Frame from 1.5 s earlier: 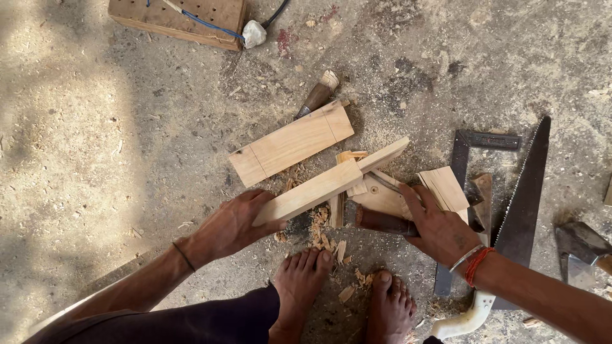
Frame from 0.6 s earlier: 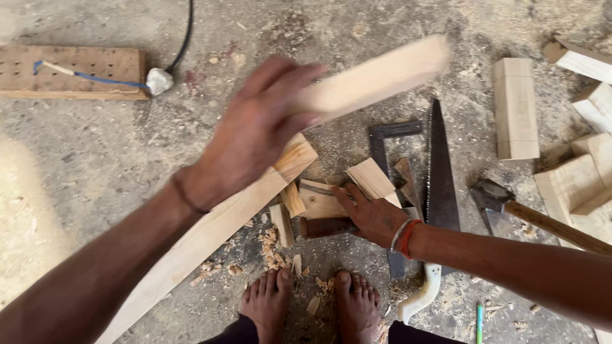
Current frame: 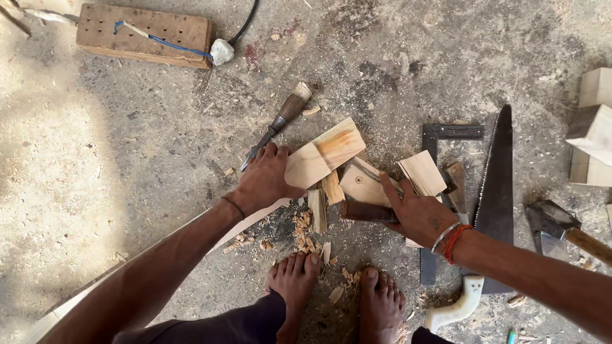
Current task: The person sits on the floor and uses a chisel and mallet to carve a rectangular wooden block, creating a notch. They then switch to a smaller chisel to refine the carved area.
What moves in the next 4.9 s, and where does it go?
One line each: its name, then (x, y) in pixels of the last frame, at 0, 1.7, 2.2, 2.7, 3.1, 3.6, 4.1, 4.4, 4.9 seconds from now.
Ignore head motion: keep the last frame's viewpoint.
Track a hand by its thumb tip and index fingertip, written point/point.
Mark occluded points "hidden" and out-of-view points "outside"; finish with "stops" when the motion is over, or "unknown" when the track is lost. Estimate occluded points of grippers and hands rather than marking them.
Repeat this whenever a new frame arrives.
long wooden plank with tenon: (215, 234) hidden hidden (313, 192) (221, 234) (247, 227) (223, 224) (223, 216) (219, 217)
large chisel with dark wooden handle: (379, 213) hidden hidden (401, 135) (410, 147) (434, 91) (400, 96) (395, 104) (379, 109)

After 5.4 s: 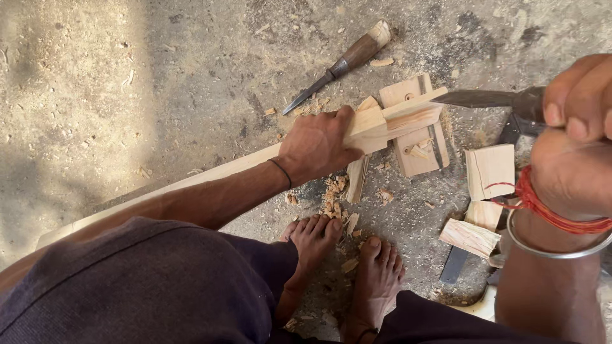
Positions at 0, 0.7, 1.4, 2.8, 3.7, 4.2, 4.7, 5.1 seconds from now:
large chisel with dark wooden handle: (535, 103) (568, 92) (556, 95) (494, 105) (555, 90) (470, 106) (495, 101) (508, 96)
right hand: (580, 83)/(525, 75) outside/(540, 71) outside/(538, 72) (580, 84)/(517, 62) (601, 96)/(526, 68) (588, 81)/(527, 53) (586, 86)/(520, 55) (566, 93)/(513, 57)

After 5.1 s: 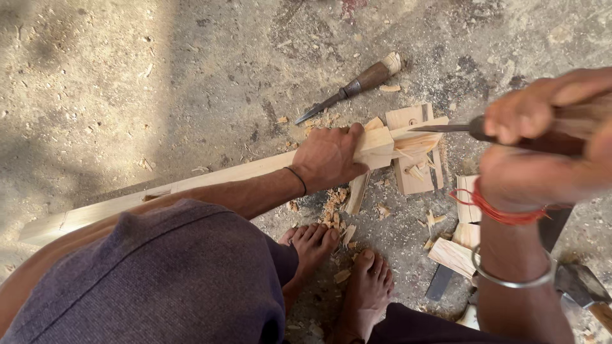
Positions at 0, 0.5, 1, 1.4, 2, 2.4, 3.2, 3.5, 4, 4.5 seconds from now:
large chisel with dark wooden handle: (507, 129) (524, 127) (467, 138) (464, 136) (511, 122) (520, 128) (490, 124) (556, 128) (490, 121) (520, 124)
right hand: (554, 131)/(512, 98) (577, 136)/(502, 99) (531, 127)/(495, 111) (547, 108)/(500, 98) (555, 121)/(508, 90) (557, 126)/(492, 98) (564, 128)/(508, 107) (594, 155)/(520, 115) (591, 139)/(524, 106) (588, 142)/(518, 111)

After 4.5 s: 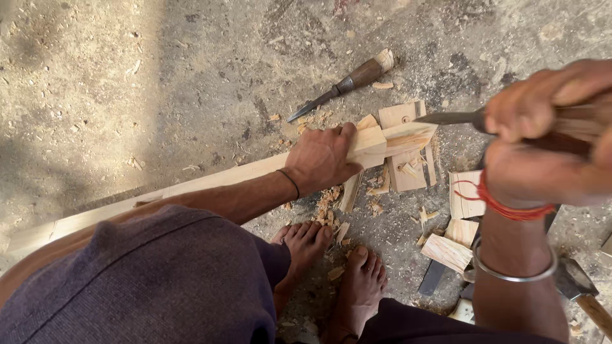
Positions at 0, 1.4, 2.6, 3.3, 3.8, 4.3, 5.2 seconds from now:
large chisel with dark wooden handle: (512, 121) (485, 119) (499, 123) (480, 128) (528, 126) (539, 126) (475, 128)
right hand: (578, 138)/(509, 108) (576, 135)/(520, 111) (572, 115)/(520, 101) (575, 115)/(521, 100) (597, 122)/(530, 110) (567, 112)/(523, 92) (550, 102)/(502, 91)

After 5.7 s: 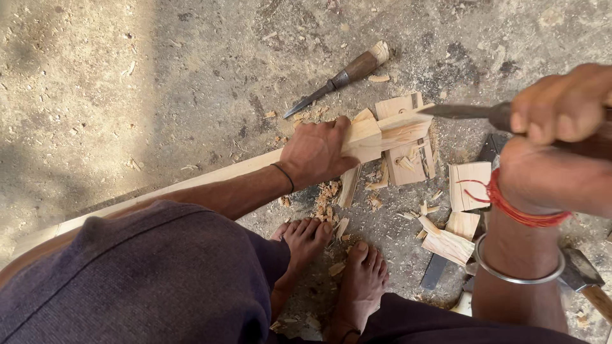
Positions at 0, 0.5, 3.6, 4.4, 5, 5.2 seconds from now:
long wooden plank with tenon: (228, 173) (227, 174) hidden (264, 160) (248, 168) (249, 168)
large chisel with dark wooden handle: (521, 117) (480, 125) outside outside (496, 118) (461, 123)
right hand: (556, 133)/(494, 94) (555, 122)/(501, 91) (450, 296)/(443, 263) (569, 246)/(547, 222) (531, 107)/(502, 102) (495, 99)/(476, 94)

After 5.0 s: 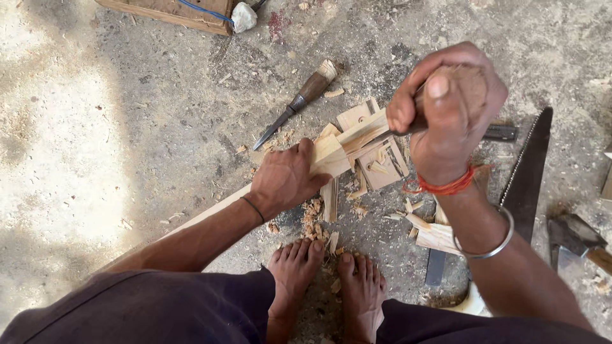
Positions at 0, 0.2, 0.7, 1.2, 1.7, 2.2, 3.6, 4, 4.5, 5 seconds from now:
large chisel with dark wooden handle: (426, 110) (391, 123) (420, 124) (411, 129) (434, 114) (383, 142) (410, 121) (426, 114) (367, 136) (443, 108)
right hand: (451, 93)/(428, 93) (413, 94)/(399, 92) (461, 88)/(424, 77) (464, 113)/(440, 104) (447, 113)/(426, 84) (419, 108)/(395, 99) (439, 92)/(414, 87) (417, 111)/(397, 102) (400, 92)/(383, 90) (422, 100)/(405, 98)

